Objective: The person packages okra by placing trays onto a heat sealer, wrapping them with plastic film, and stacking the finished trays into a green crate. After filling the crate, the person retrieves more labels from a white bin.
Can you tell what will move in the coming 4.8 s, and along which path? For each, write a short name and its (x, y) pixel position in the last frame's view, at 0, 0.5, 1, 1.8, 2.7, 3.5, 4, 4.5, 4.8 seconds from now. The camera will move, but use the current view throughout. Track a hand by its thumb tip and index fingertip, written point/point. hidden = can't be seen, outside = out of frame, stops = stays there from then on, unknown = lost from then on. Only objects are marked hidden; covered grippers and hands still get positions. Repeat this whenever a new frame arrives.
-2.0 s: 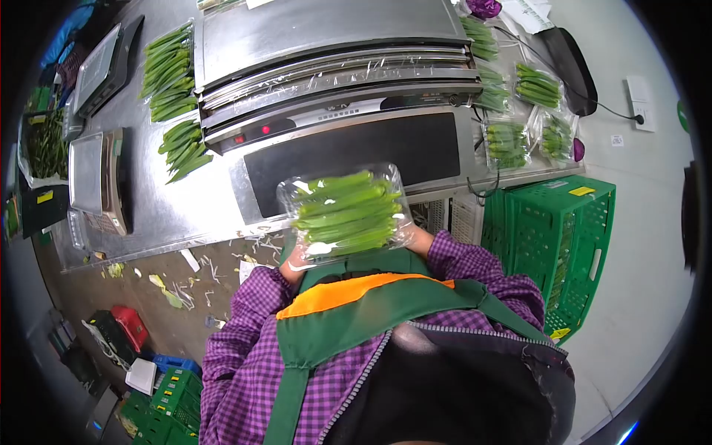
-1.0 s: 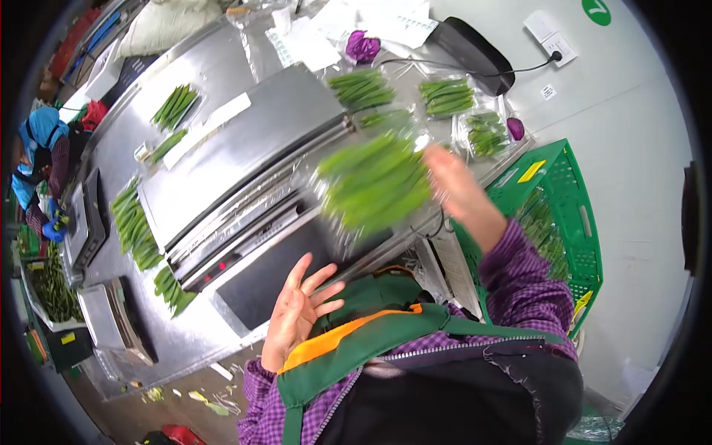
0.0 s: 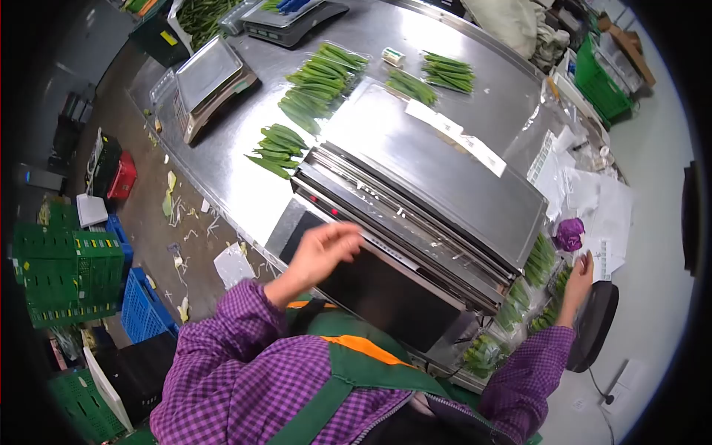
clear tray of okra: (319, 80) (319, 80) (314, 77) (439, 170) (439, 170) (370, 274) (344, 290) (329, 312) (320, 317)
clear plastic wrapping film: (400, 217) (400, 217) (400, 217) (400, 217) (460, 150) (414, 228) stops
left hand: (355, 240)/(360, 233) (271, 86)/(271, 81) (282, 72)/(285, 67) (373, 161)/(381, 143) (389, 34)/(408, 47) (339, 207)/(342, 227) (302, 245)/(303, 260) (290, 283)/(289, 288) (298, 320)/(301, 314)
right hand: (580, 260)/(588, 253) (322, 84)/(335, 74) (333, 69)/(354, 66) (481, 217)/(491, 209) (567, 165)/(559, 141) (433, 279)/(415, 288) (412, 311)/(407, 311) (364, 335)/(365, 330) (316, 346)/(311, 342)

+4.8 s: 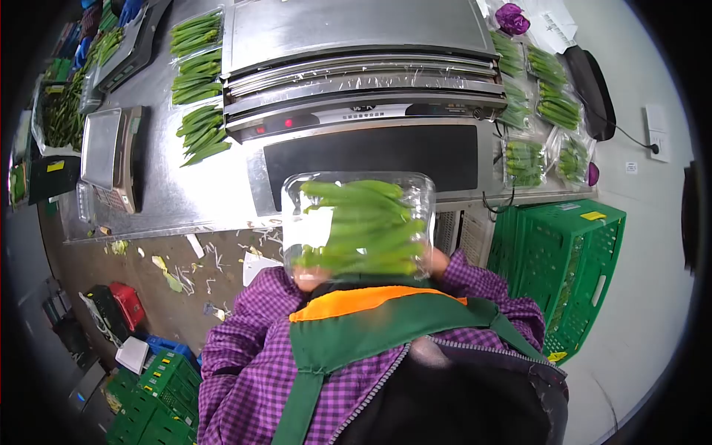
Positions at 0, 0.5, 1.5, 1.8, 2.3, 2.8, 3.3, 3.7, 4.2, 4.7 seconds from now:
clear tray of okra: (358, 227) (370, 263) (391, 114) (400, 75) (365, 60) (442, 34) (482, 1) outside (471, 11) (475, 4)
small purple cabbage: (512, 19) (512, 19) (512, 19) (512, 19) (514, 18) (521, 18) outside stops
left hand: (341, 247)/(339, 241) (296, 260)/(316, 243) (350, 154)/(323, 91) (315, 87)/(306, 54) (322, 44)/(308, 29) outside outside outside (402, 25)/(392, 18) (277, 87)/(276, 77)
right hand: (379, 252)/(371, 253) (362, 216)/(337, 231) (455, 151)/(432, 138) (477, 112)/(457, 97) (519, 17)/(540, 20) (527, 12)/(544, 25) outside (532, 13)/(523, 10) (498, 19)/(505, 15) (522, 31)/(524, 26)

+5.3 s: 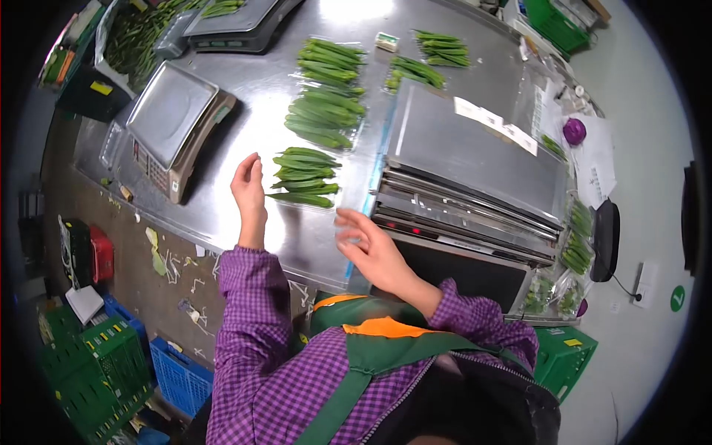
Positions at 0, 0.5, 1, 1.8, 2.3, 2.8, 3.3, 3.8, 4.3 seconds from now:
clear tray of okra: (305, 177) (290, 189) (452, 165) (505, 169) (505, 171) (506, 170) (514, 173) (514, 173) (516, 167)
clear plastic wrapping film: (467, 215) (467, 215) (467, 215) (467, 215) (467, 215) (467, 215) (458, 215) (482, 218) (464, 182)
left hand: (257, 162)/(257, 155) (253, 183)/(253, 178) (392, 153)/(393, 127) (486, 151)/(494, 133) (486, 151)/(495, 143) (480, 136)/(483, 127) (425, 206)/(414, 194) (463, 207)/(466, 219) (475, 117)/(464, 119)
right hand: (342, 249)/(337, 217) (319, 197)/(339, 174) (504, 185)/(518, 157) (527, 151)/(523, 138) (529, 154)/(527, 143) (520, 167)/(520, 159) (532, 239)/(539, 243) (585, 231)/(581, 221) (545, 154)/(540, 145)

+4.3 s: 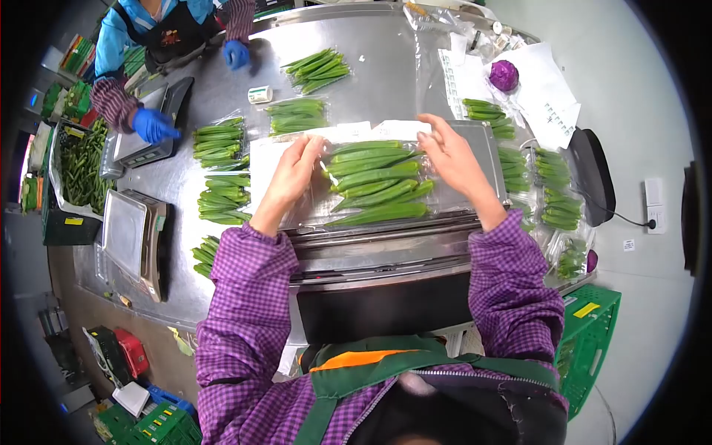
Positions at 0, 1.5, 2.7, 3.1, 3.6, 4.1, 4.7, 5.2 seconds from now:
clear tray of okra: (376, 182) (378, 348) (434, 360) (530, 310) (516, 222) hidden hidden hidden
clear tray of okra: (207, 256) (207, 256) (207, 256) (207, 256) (207, 256) (207, 256) (223, 273) (288, 231)
clear plastic wrapping film: (376, 200) (387, 226) (387, 226) (387, 226) (387, 226) (387, 226) (387, 226) hidden
left hand: (321, 146)/(320, 150) (308, 344)/(315, 352) (378, 362)/(378, 370) (485, 324)/(484, 317) (466, 318)/(467, 307) (209, 278)/(208, 269) (191, 271)/(193, 267) (236, 256)/(231, 226)
right hand: (422, 140)/(419, 130) (450, 335)/(447, 334) (481, 347)/(476, 327) (558, 298)/(558, 281) (538, 216)/(535, 210) (454, 278)/(447, 262) (255, 284)/(257, 261) (358, 223)/(361, 201)

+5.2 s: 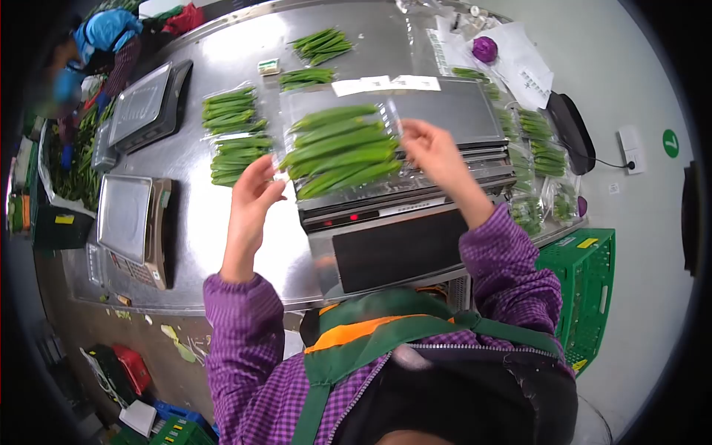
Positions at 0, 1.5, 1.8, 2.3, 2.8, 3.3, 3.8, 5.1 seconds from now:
clear tray of okra: (340, 150) (413, 114) (414, 115) (425, 239) (419, 260) (405, 294) (446, 311) (530, 216)
clear plastic wrapping film: hidden (390, 108) (398, 144) (411, 207) (404, 175) stops
left hand: (282, 184)/(273, 158) (349, 68)/(349, 72) (367, 90)/(370, 103) (380, 220)/(384, 232) (348, 261)/(358, 268) (386, 303)/(385, 311) (447, 319)/(439, 278) (368, 231)/(363, 222)
right hand: (403, 140)/(400, 126) (458, 63)/(449, 52) (452, 94)/(443, 108) (469, 213)/(461, 223) (481, 224)/(476, 223) (440, 295)/(429, 293) (446, 296)/(422, 310) (560, 193)/(561, 183)

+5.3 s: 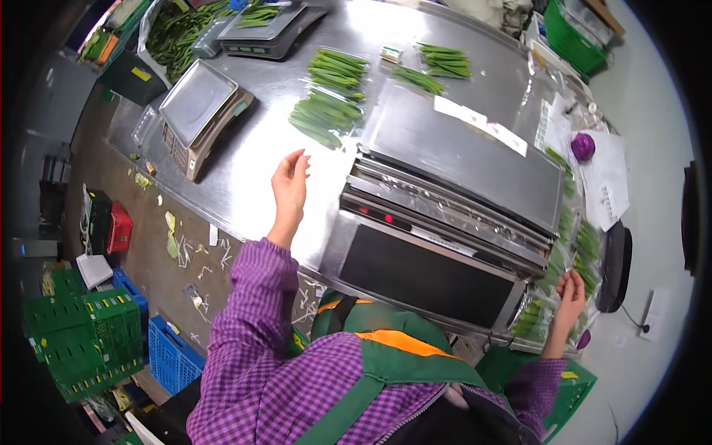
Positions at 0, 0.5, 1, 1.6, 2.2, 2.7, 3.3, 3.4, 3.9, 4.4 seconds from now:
clear tray of okra: (325, 118) (329, 122) (292, 121) (474, 158) (483, 163) (483, 163) (479, 194) (468, 227) (418, 289) (401, 316)
clear plastic wrapping film: (451, 207) (451, 207) (451, 207) (451, 207) (450, 210) (499, 171) (455, 207) (454, 226) (458, 211) (458, 211)
left hand: (304, 158)/(304, 153) (287, 121)/(287, 121) (247, 132)/(250, 125) (421, 156)/(416, 144) (399, 189)/(393, 172) (425, 69)/(433, 94) (445, 141)/(447, 161) (425, 177)/(425, 196) (384, 257)/(380, 271) (329, 280)/(330, 289)
right hand: (571, 281)/(571, 271) (385, 244)/(378, 236) (332, 209)/(326, 197) (516, 191)/(511, 181) (513, 232)/(516, 231) (614, 185)/(611, 161) (532, 187)/(511, 196) (525, 222)/(503, 225) (468, 293)/(458, 299) (472, 329)/(468, 327)

